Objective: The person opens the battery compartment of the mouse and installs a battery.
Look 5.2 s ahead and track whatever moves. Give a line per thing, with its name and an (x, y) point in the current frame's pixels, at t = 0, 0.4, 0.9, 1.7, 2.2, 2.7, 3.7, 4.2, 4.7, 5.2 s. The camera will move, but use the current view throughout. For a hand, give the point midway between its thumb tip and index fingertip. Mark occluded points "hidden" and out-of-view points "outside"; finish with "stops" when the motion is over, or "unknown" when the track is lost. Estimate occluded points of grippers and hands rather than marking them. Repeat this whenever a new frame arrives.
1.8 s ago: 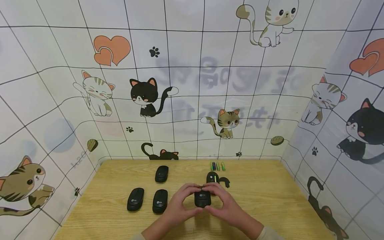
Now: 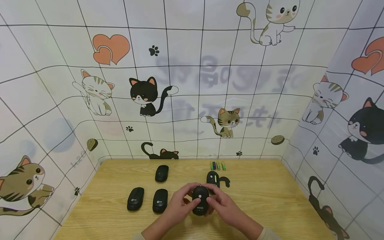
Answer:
black wireless mouse: (200, 201) (200, 204) (201, 206) stops
black battery cover: (200, 191) (201, 193) (201, 195) (202, 195) (204, 192) (208, 187) (230, 176) (236, 176) stops
left hand: (203, 192) (203, 194) (204, 196) (205, 198) (206, 199) (207, 201) (205, 199) stops
right hand: (207, 192) (207, 194) (205, 197) (205, 197) (207, 194) (211, 188) (234, 177) (238, 177) stops

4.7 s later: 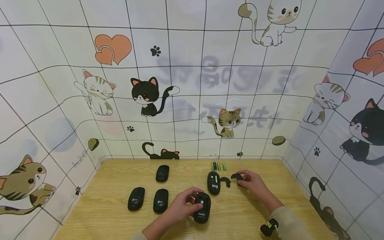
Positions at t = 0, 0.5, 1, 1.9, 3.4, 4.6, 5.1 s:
green battery: (224, 167) (224, 167) (224, 167) (224, 167) (224, 166) (223, 169) (217, 177)
right hand: (240, 178) (240, 180) (239, 180) (237, 174) (225, 167) (225, 168) (219, 174)

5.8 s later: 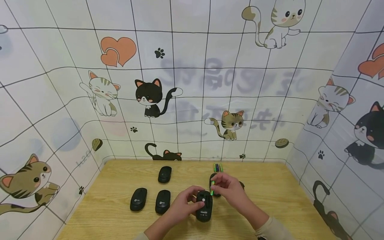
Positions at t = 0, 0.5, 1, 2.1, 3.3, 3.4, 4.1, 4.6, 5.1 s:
green battery: (212, 188) (209, 193) (207, 196) (208, 198) (208, 196) stops
right hand: (214, 185) (210, 190) (208, 192) (209, 195) (208, 194) stops

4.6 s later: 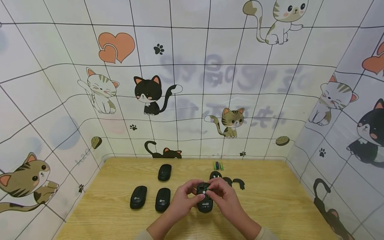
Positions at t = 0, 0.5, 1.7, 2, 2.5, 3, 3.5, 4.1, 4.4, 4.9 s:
black wireless mouse: (205, 198) (204, 199) (205, 198) (204, 197) (205, 196) (206, 193) (202, 186) (202, 181) stops
green battery: (208, 191) (207, 192) (208, 192) (207, 191) (208, 189) (208, 187) (205, 181) (205, 176) stops
left hand: (207, 189) (207, 189) (207, 188) (206, 187) (207, 190) (207, 192) (203, 185) (204, 180) stops
right hand: (210, 191) (210, 191) (208, 191) (208, 194) (209, 196) (209, 192) (206, 186) (206, 181) stops

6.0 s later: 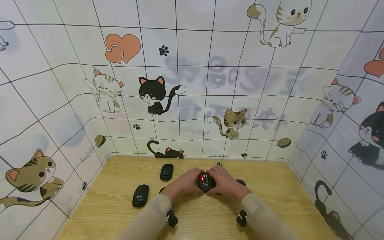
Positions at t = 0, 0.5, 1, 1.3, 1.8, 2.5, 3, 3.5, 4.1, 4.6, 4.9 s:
black wireless mouse: (164, 195) (164, 195) (164, 195) (164, 195) (164, 195) (164, 195) (165, 198) (164, 199) (165, 199) (172, 195) (178, 195)
left hand: (206, 182) (204, 180) (197, 180) (191, 180) (181, 187) (172, 195) (169, 199) (166, 201) (167, 201) (174, 197) (179, 196)
right hand: (209, 183) (209, 182) (204, 182) (198, 185) (187, 192) (176, 198) (171, 198) (168, 200) (168, 202) (175, 197) (180, 196)

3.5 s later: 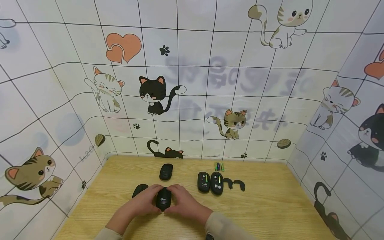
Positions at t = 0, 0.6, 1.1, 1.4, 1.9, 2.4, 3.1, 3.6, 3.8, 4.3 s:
black wireless mouse: (163, 199) (165, 199) (171, 195) (177, 195) (185, 196) (193, 194) (199, 192) stops
left hand: (165, 201) (167, 201) (173, 196) (179, 196) (186, 197) (194, 196) (200, 193) stops
right hand: (167, 200) (168, 201) (174, 196) (179, 196) (188, 197) (196, 196) (202, 193) stops

